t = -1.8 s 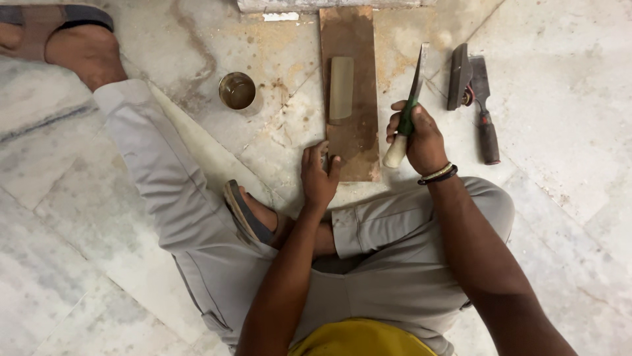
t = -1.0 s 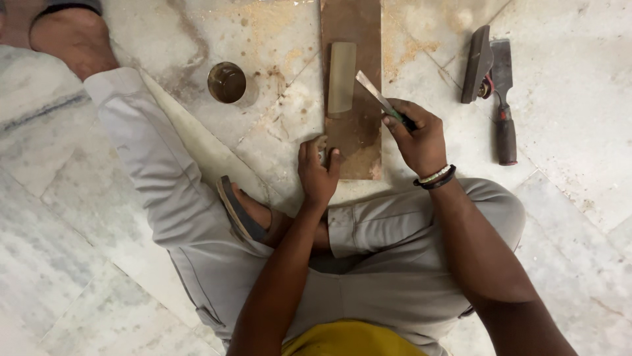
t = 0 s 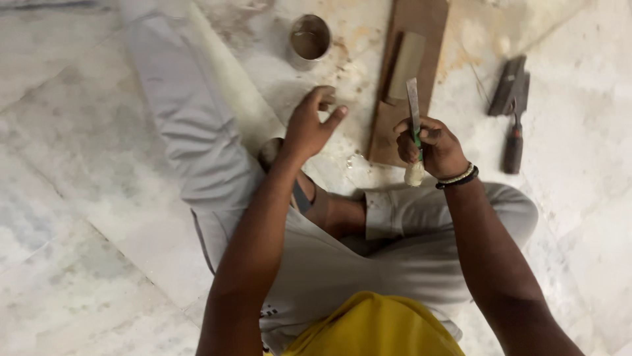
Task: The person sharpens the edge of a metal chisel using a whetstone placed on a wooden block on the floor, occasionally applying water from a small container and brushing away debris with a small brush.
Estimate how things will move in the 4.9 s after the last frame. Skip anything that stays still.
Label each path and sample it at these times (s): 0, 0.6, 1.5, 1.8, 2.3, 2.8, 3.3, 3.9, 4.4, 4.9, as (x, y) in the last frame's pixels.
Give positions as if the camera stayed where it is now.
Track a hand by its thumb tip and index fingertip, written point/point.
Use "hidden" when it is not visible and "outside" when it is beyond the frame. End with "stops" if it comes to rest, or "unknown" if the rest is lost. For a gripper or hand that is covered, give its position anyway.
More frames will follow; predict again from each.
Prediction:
narrow chisel with green and cream handle: (416, 133) (372, 12) (436, 105) (434, 134) (438, 149) (449, 117) (448, 117) (457, 114) (450, 121) (435, 138)
rectangular whetstone: (406, 65) (406, 65) (406, 65) (406, 65) (406, 65) (406, 65) (407, 64) (398, 92) (395, 88) (390, 94)
left hand: (345, 109)/(331, 89) (357, 127)/(341, 105) (351, 125)/(337, 105) (341, 117)/(327, 97) (335, 117)/(319, 97) (370, 152)/(365, 127) (412, 101)/(399, 55) (388, 110)/(377, 90) (402, 132)/(375, 99) (392, 126)/(368, 97)
right hand: (425, 128)/(399, 128) (341, 23)/(347, 19) (439, 98)/(422, 90) (445, 132)/(430, 127) (445, 150)/(432, 137) (438, 112)/(427, 77) (447, 106)/(447, 80) (455, 96)/(457, 62) (431, 116)/(405, 96) (409, 125)/(388, 107)

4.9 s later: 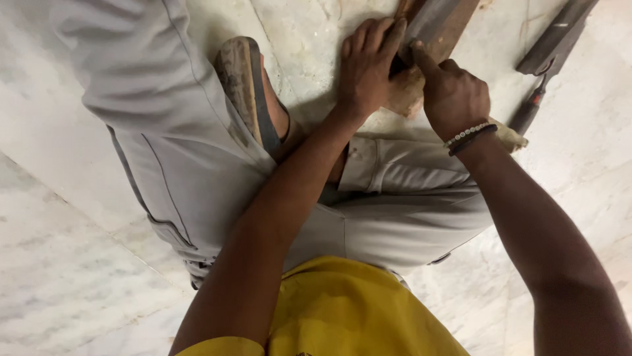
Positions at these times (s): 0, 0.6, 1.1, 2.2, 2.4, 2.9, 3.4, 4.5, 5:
narrow chisel with green and cream handle: (462, 97) hidden hidden (474, 70) (453, 102) (453, 108) (464, 88) (452, 102) (449, 111)
rectangular whetstone: (429, 20) (417, 40) (417, 47) (426, 30) (439, 23) (448, 15) (442, 22) (446, 15) (452, 7)
left hand: (413, 68)/(399, 16) (410, 76)/(397, 28) (407, 78)/(398, 32) (408, 77)/(399, 31) (412, 76)/(404, 27) (417, 75)/(408, 26) (414, 79)/(404, 29) (415, 69)/(410, 19) (418, 72)/(410, 17)

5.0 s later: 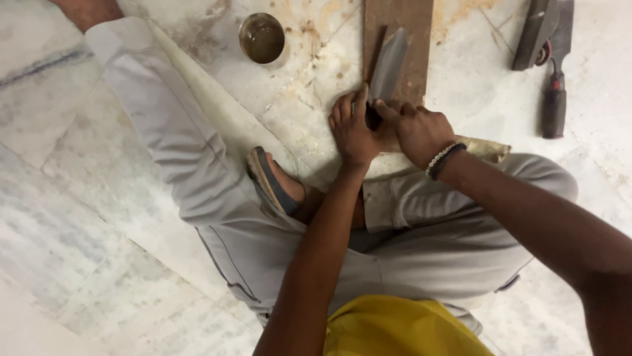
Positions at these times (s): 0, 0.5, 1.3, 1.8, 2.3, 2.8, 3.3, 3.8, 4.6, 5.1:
narrow chisel with green and cream handle: (439, 133) (449, 100) (438, 107) (439, 117) (465, 118) (484, 105) (471, 118) (456, 125) (411, 130) (337, 81)
rectangular whetstone: (388, 65) (381, 71) (347, 93) (356, 95) (364, 97) (365, 64) stops
small steel cup: (263, 40) (263, 40) (263, 40) (263, 40) (263, 40) (263, 40) (263, 40) (263, 40) (250, 56) (286, 83)
left hand: (393, 117)/(363, 87) (389, 113)/(361, 87) (369, 131)/(335, 113) unknown
right hand: (400, 117)/(382, 91) (428, 76)/(420, 47) (450, 93)/(422, 88) (443, 88)/(426, 72) (455, 89)/(450, 70) (500, 69)/(474, 68) (481, 93)/(461, 87) (456, 103)/(438, 101) (398, 113)/(393, 101) (306, 90)/(295, 75)

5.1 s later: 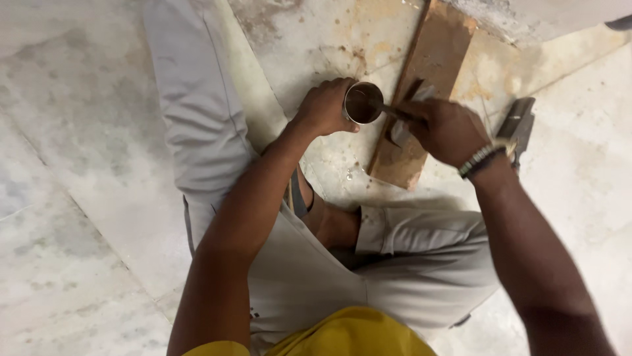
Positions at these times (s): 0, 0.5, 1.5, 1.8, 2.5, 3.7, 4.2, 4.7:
narrow chisel with green and cream handle: (439, 127) (417, 115) (450, 181) (459, 180) (469, 156) hidden hidden (464, 137)
rectangular whetstone: (412, 111) (412, 111) (412, 111) (412, 111) (417, 114) (407, 124) stops
left hand: (356, 130)/(355, 85) (362, 140)/(360, 102) (360, 126)/(354, 89) (352, 124)/(332, 94) (409, 156)/(395, 120) (412, 134)/(391, 109) stops
right hand: (406, 122)/(398, 105) (382, 117)/(388, 116) (450, 172)/(444, 156) (450, 160)/(454, 131) (433, 136)/(432, 115) unknown

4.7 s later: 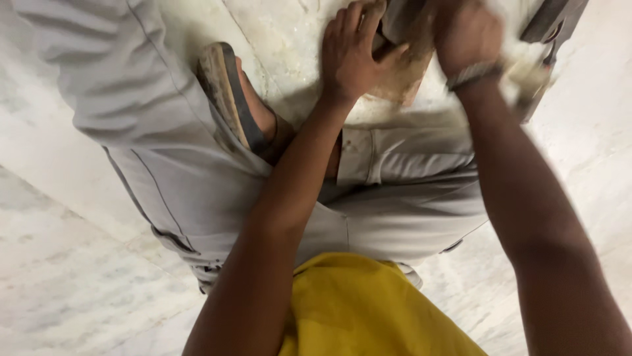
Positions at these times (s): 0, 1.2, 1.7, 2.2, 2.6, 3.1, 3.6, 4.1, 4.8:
narrow chisel with green and cream handle: (479, 49) (493, 31) (498, 25) (503, 43) (488, 35) (493, 34) (476, 38) (463, 55) (467, 49)
rectangular whetstone: (403, 16) (404, 14) (411, 3) (409, 17) (414, 4) (414, 5) outside outside (401, 10)
left hand: (405, 45)/outside (404, 47)/(380, 1) (405, 47)/outside (407, 51)/(385, 4) (404, 54)/(385, 6) (403, 53)/(382, 6) (399, 49)/(379, 1) (397, 48)/(377, 0) (398, 54)/(374, 9)
right hand: (441, 15)/(453, 19) outside/(461, 5) outside (456, 15)/(467, 16) (454, 5)/outside (456, 2)/(455, 2) (444, 11)/outside (435, 20)/outside (436, 8)/(436, 4)

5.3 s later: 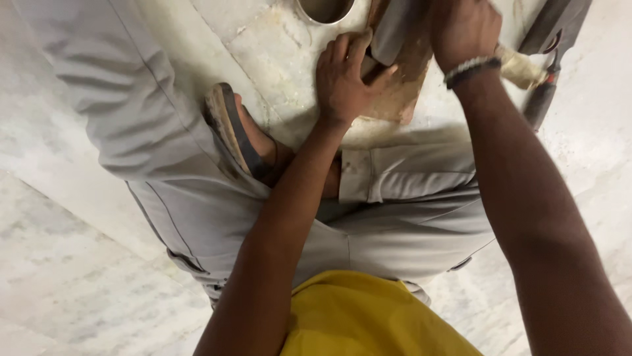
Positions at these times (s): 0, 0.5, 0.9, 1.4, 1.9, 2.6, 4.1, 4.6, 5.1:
narrow chisel with green and cream handle: (474, 40) (488, 28) (460, 59) (458, 58) (458, 58) (473, 51) (449, 71) (503, 9) (422, 60)
right hand: (442, 12)/(441, 8) (439, 11)/(430, 3) (429, 28)/(421, 13) (430, 23)/(416, 7) (429, 17)/(426, 15) (441, 19)/(433, 13) (423, 42)/(406, 20) outside (410, 34)/(406, 27)

